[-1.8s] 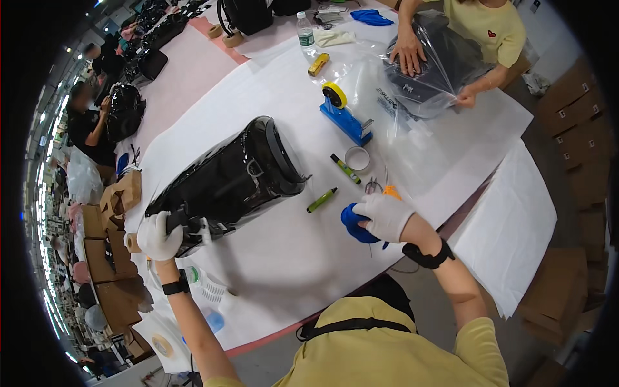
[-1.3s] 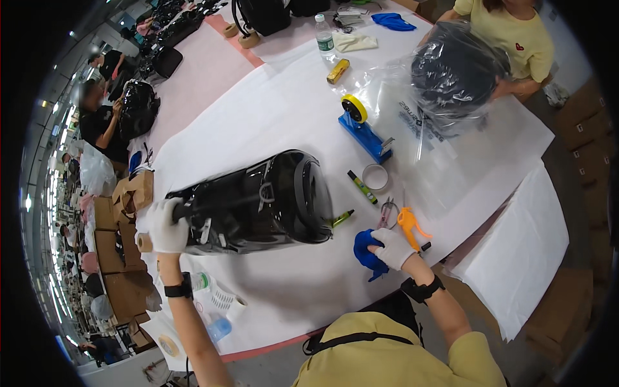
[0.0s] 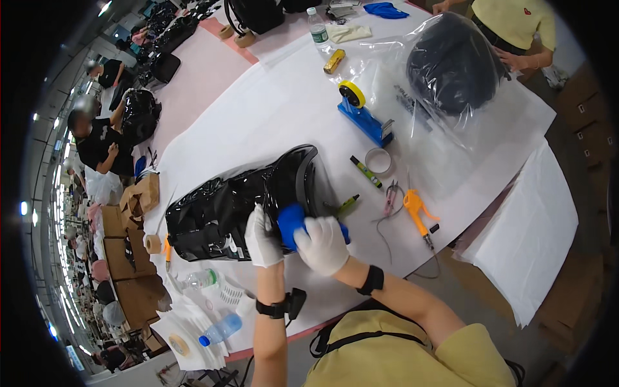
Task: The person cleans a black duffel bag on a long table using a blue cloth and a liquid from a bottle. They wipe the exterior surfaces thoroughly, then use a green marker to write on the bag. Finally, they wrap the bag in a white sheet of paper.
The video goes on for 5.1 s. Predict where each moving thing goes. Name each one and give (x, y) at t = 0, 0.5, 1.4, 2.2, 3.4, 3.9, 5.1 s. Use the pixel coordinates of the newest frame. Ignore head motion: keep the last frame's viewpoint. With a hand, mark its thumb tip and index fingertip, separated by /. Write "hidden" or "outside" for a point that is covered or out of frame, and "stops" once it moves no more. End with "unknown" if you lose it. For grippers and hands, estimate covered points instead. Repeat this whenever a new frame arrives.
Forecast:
glossy black duffel bag: (242, 208) (243, 226) (258, 223) (252, 213) (261, 186) (260, 206) (243, 226)
blue cloth: (293, 223) (299, 221) (325, 182) (306, 212) (366, 241) (391, 253) (333, 225)
left hand: (257, 204)/(266, 222) (270, 232)/(278, 245) (272, 252)/(276, 248) (250, 244)/(251, 234) (180, 211)/(191, 204) (155, 158)/(157, 177) (297, 249)/(273, 225)
right hand: (300, 233)/(302, 227) (303, 240)/(306, 240) (322, 149)/(327, 150) (302, 199)/(308, 201) (363, 223)/(368, 219) (389, 242)/(396, 238) (326, 197)/(336, 195)

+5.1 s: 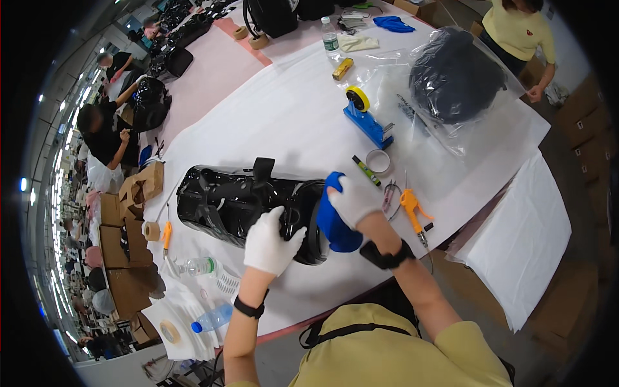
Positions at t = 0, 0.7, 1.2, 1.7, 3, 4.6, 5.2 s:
glossy black duffel bag: (251, 208) (259, 210) (252, 220) (264, 205) (261, 214) (264, 217) (261, 219)
blue cloth: (335, 215) (312, 256) (330, 207) (296, 252) (314, 263) (325, 223) (320, 236)
left hand: (300, 234)/(280, 209) (278, 207)/(284, 212) (279, 243)/(273, 252) (277, 218)/(278, 209) (275, 212)/(279, 225) (260, 243)/(267, 248) (258, 254)/(263, 260)
right hand: (330, 188)/(339, 188) (310, 277)/(314, 272) (327, 181)/(330, 186) (292, 272)/(296, 270) (316, 280)/(319, 273) (323, 213)/(322, 213) (320, 234)/(322, 229)

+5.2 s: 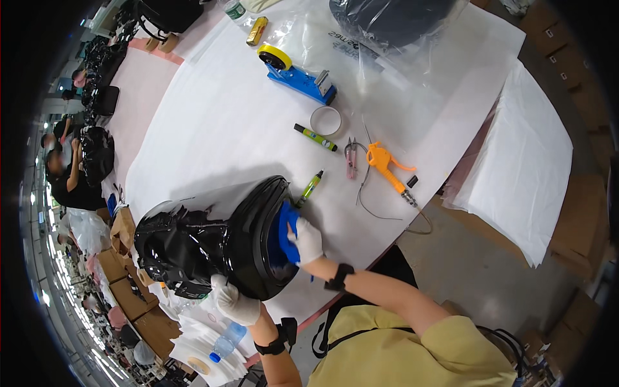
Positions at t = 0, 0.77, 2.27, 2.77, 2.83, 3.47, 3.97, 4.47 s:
glossy black duffel bag: (215, 242) (201, 247) outside outside outside outside outside outside
blue cloth: (287, 232) (293, 226) (313, 203) stops
orange air blow gun: (384, 165) (384, 165) (406, 162) outside outside outside outside outside
left hand: (227, 280)/(233, 285) (235, 253)/(243, 262) outside outside outside outside outside outside
right hand: (289, 227)/(289, 220) (293, 216)/(298, 211) (397, 172)/(400, 158) (408, 363)/(399, 351) (403, 374)/(396, 359) (364, 373)/(374, 351) (344, 377)/(358, 359) (382, 380)/(383, 357)

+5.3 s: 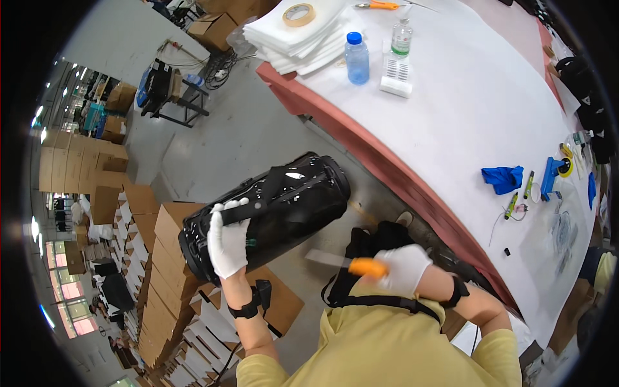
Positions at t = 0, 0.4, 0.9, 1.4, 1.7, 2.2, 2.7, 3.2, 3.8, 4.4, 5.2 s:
glossy black duffel bag: (269, 215) (259, 227) (244, 216) (261, 216) (248, 225) (216, 247) (208, 260) (240, 243) (243, 243) (382, 113) (498, 99)
orange air blow gun: (366, 267) (400, 229) (388, 265) (385, 197) (390, 205) (367, 174) (326, 219) (353, 252) (368, 262) (515, 213) (515, 226)
left hand: (211, 216)/(220, 204) (186, 223)/(200, 217) (169, 232)/(186, 228) (199, 246)/(210, 251) (193, 281)/(205, 262) (171, 332)/(159, 334) (151, 342)/(154, 342) (167, 235)/(175, 238) (156, 248)/(164, 247) (363, 29)/(377, 64) (535, 118)/(533, 109)
right hand: (368, 274)/(389, 265) (395, 241)/(409, 250) (386, 262)/(403, 263) (383, 193)/(387, 211) (396, 194)/(402, 220) (368, 164)/(368, 190) (316, 202)/(336, 218) (354, 254)/(365, 252) (367, 279)/(375, 266) (510, 215)/(517, 214) (491, 160)/(487, 161)

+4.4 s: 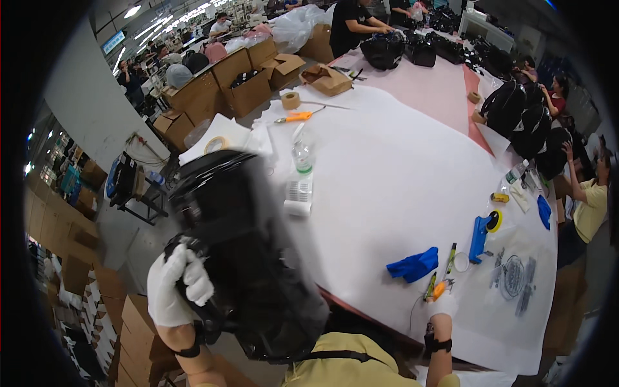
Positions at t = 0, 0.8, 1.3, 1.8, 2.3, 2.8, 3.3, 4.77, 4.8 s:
glossy black duffel bag: (247, 256) (407, 186) (410, 202) (410, 202) (410, 202) (410, 202) (410, 202) (407, 186) (406, 185)
left hand: (174, 247)/(187, 261) (427, 202)/(426, 192) (300, 199)/(288, 191) (297, 192)/(297, 195) (294, 190)/(297, 194) (293, 191)/(296, 194) (290, 193)/(293, 196) (409, 158)/(409, 160) (407, 157)/(407, 160)
right hand: (433, 293)/(441, 290) (401, 250)/(399, 251) (329, 219)/(331, 217) (304, 192)/(304, 189) (300, 191)/(303, 191) (304, 192)/(305, 192) (297, 190)/(300, 189) (400, 248)/(404, 250) (403, 247)/(406, 249)

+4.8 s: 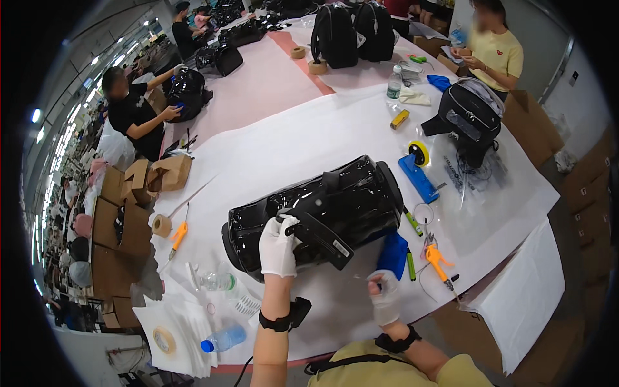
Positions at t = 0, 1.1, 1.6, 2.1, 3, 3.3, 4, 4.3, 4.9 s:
left hand: (291, 216)/(294, 219) (245, 264)/(301, 276) (241, 260)/(303, 276) (240, 260)/(302, 272) (327, 311)/(333, 313) (357, 305)/(360, 304) (436, 322)/(435, 322) (447, 333)/(447, 334) (486, 310)/(484, 304)
right hand: (369, 283)/(373, 280) (314, 302)/(316, 284) (304, 294)/(305, 272) (305, 271)/(315, 248) (458, 298)/(459, 298) (501, 315)/(505, 315) (510, 329)/(512, 329) (518, 321)/(517, 321) (511, 321)/(511, 316)

